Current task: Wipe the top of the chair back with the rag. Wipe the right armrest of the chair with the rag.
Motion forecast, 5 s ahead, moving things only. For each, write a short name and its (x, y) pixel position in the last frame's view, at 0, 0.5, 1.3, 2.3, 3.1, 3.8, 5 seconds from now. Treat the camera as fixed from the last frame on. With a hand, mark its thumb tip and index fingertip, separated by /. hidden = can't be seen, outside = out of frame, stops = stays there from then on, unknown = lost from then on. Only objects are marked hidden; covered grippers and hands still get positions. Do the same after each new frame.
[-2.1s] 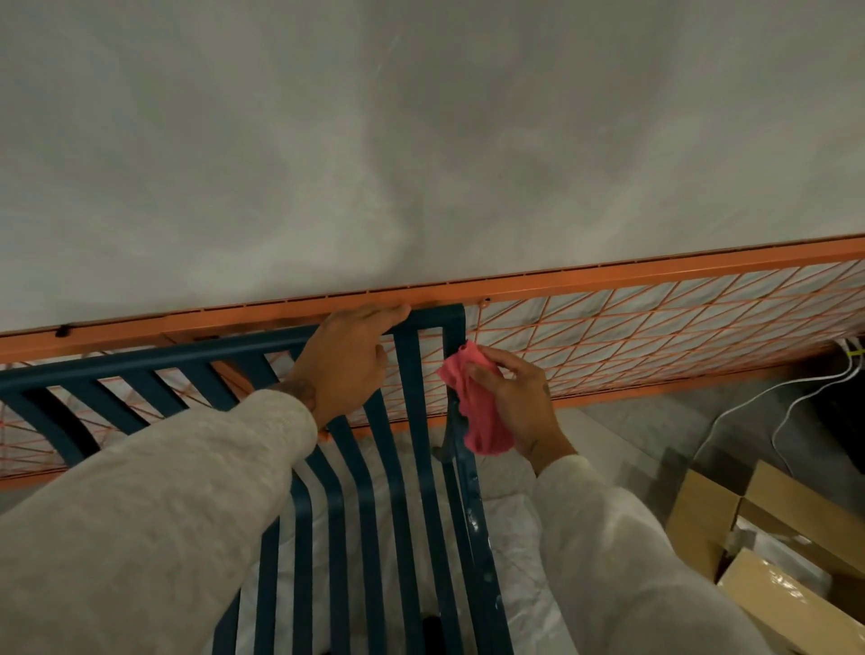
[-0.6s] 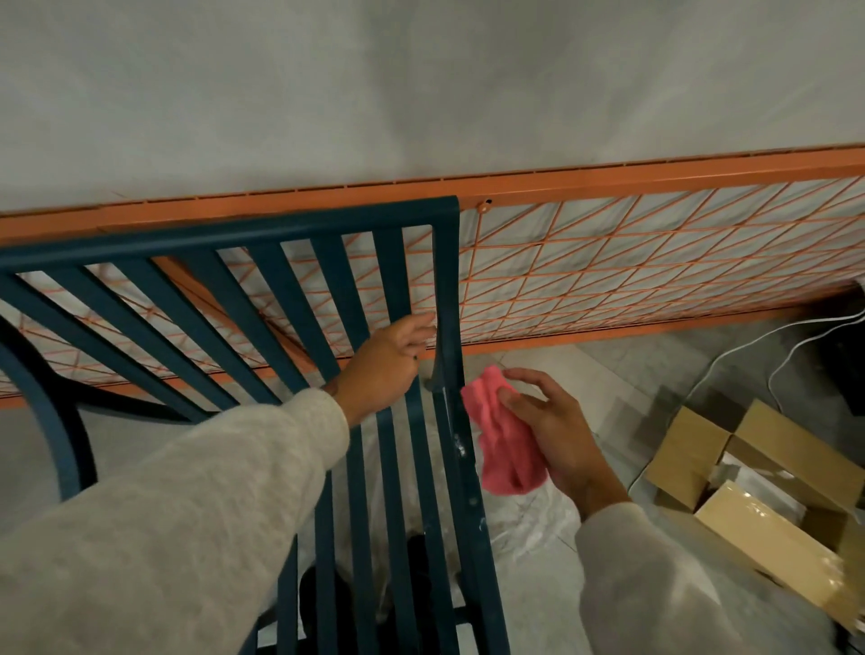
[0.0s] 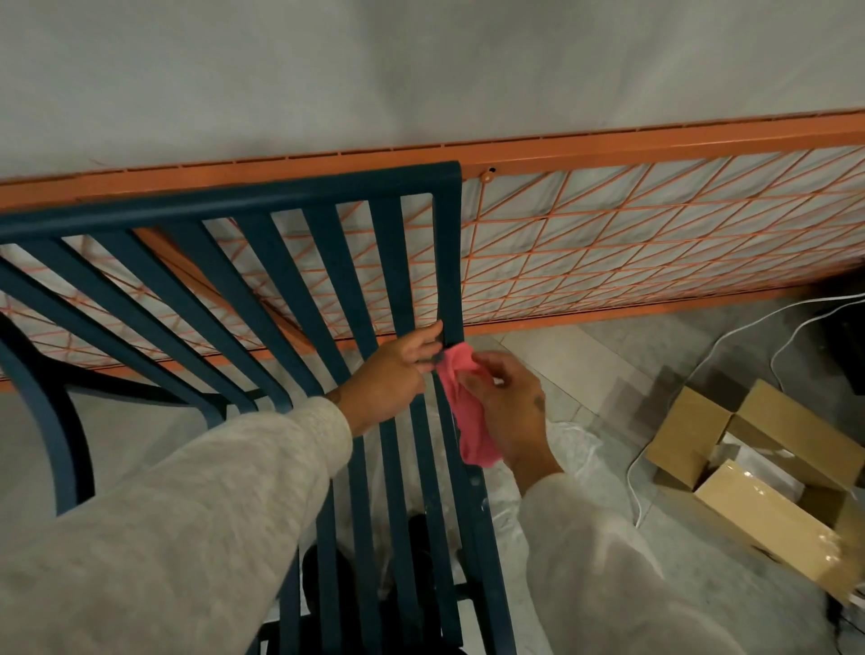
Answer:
pink rag: (468, 405) (469, 417) (471, 428) outside outside (490, 563) (503, 562)
left hand: (415, 390)/(438, 328) (413, 391)/(438, 328) (423, 395)/(439, 331) (372, 615)/(397, 563) (465, 618)/(482, 554) (458, 567)/(482, 521) (456, 548)/(477, 509)
right hand: (465, 367)/(467, 355) (469, 365)/(473, 363) (469, 378)/(471, 383) (541, 610)/(543, 593) (504, 600)/(500, 591) (490, 507)/(487, 500) (491, 507)/(489, 500)

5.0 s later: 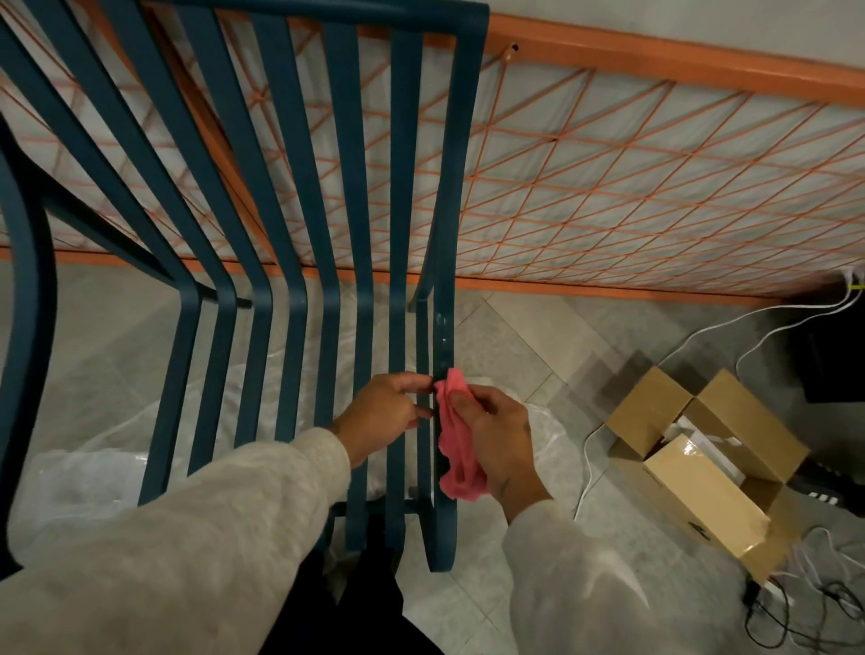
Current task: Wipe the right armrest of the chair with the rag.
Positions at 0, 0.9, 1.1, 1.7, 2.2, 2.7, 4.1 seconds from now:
pink rag: (458, 436) (453, 381) (440, 376) (443, 351) (446, 347) (447, 359) (453, 543)
left hand: (415, 415)/(442, 387) (414, 370)/(443, 335) (410, 365)/(435, 333) (410, 364)/(436, 329) (420, 359)/(438, 319) (423, 363)/(443, 321) (414, 533)/(444, 509)
right hand: (456, 383)/(454, 381) (454, 335)/(456, 332) (447, 328)/(452, 326) (444, 301)/(449, 300) (444, 300)/(451, 298) (448, 313)/(452, 322) (447, 495)/(453, 485)

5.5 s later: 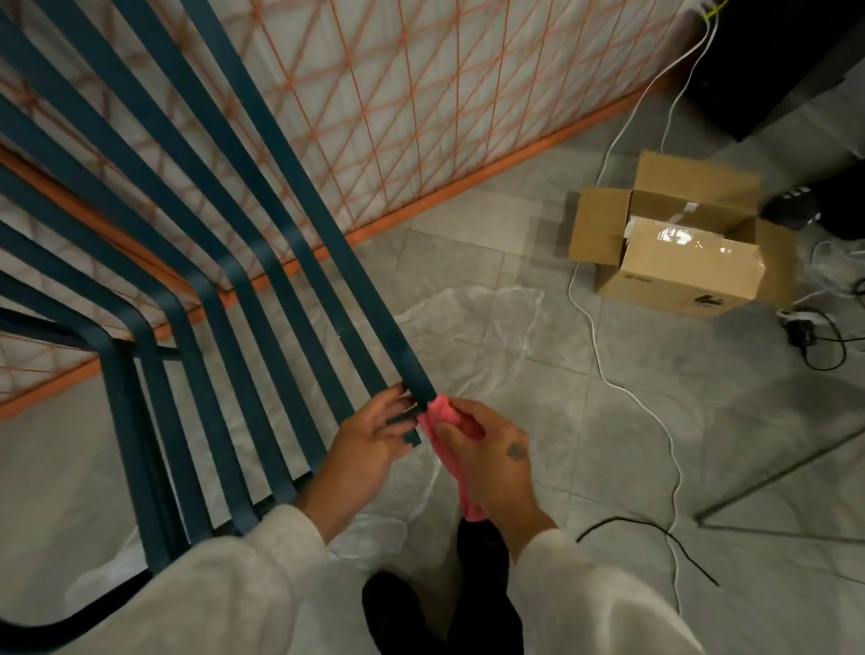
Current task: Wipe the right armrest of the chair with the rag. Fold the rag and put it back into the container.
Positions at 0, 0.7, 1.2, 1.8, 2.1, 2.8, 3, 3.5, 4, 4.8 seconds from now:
pink rag: (446, 446) (432, 418) (448, 430) (459, 430) (453, 423) (454, 441) (453, 437) (397, 341) (419, 393) (152, 416)
left hand: (409, 440)/(413, 384) (417, 447)/(427, 401) (422, 446)/(427, 406) (440, 417)/(435, 400) (438, 417)/(435, 400) (420, 427)/(429, 397) (412, 421)/(424, 389) (376, 376)/(379, 331) (374, 379)/(375, 330) (100, 405)/(143, 344)
right hand: (432, 409)/(434, 404) (417, 390)/(422, 356) (436, 412)/(432, 393) (448, 400)/(435, 386) (441, 394)/(427, 387) (444, 398)/(433, 389) (442, 405)/(434, 377) (372, 295)/(379, 288) (400, 352)/(404, 335) (215, 425)/(152, 294)

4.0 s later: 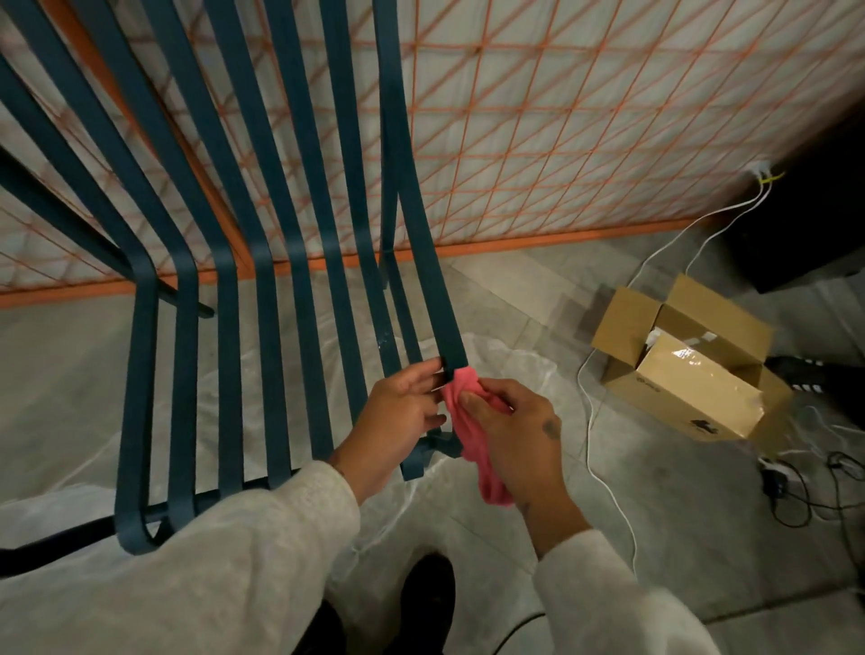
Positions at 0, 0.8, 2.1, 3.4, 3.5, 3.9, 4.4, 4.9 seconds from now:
pink rag: (473, 434) (357, 395) hidden hidden hidden hidden hidden hidden
left hand: (436, 406)/(449, 360) (357, 376)/(359, 325) unknown
right hand: (467, 389)/(473, 374) (406, 421)/(386, 285) unknown

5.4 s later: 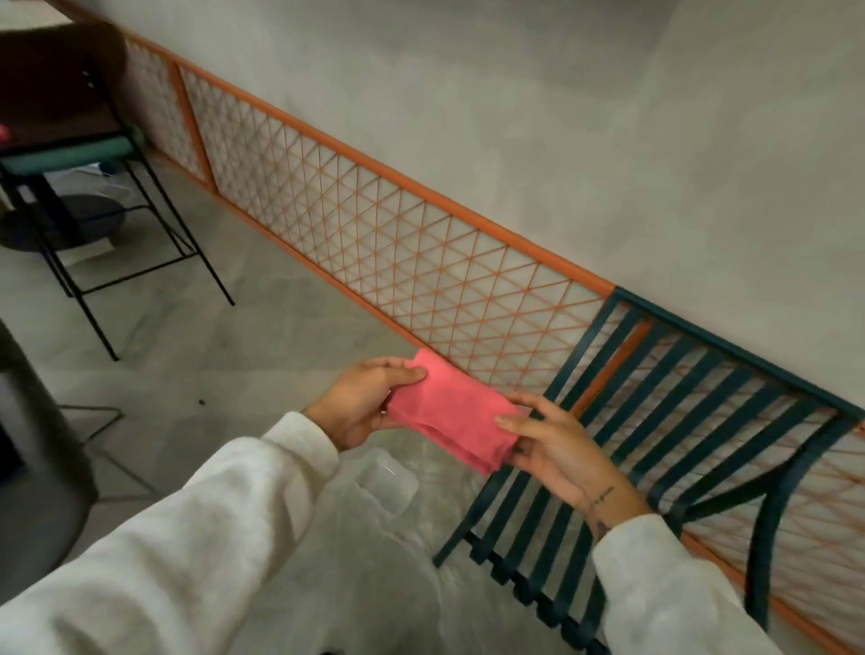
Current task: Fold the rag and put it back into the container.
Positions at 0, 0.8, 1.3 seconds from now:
pink rag: (454, 411) (405, 406) (382, 461)
left hand: (427, 374)/(420, 376) (375, 397)/(387, 390) (362, 450)/(375, 447)
right hand: (491, 425)/(496, 398) (428, 415)/(424, 402) (395, 478)/(395, 469)

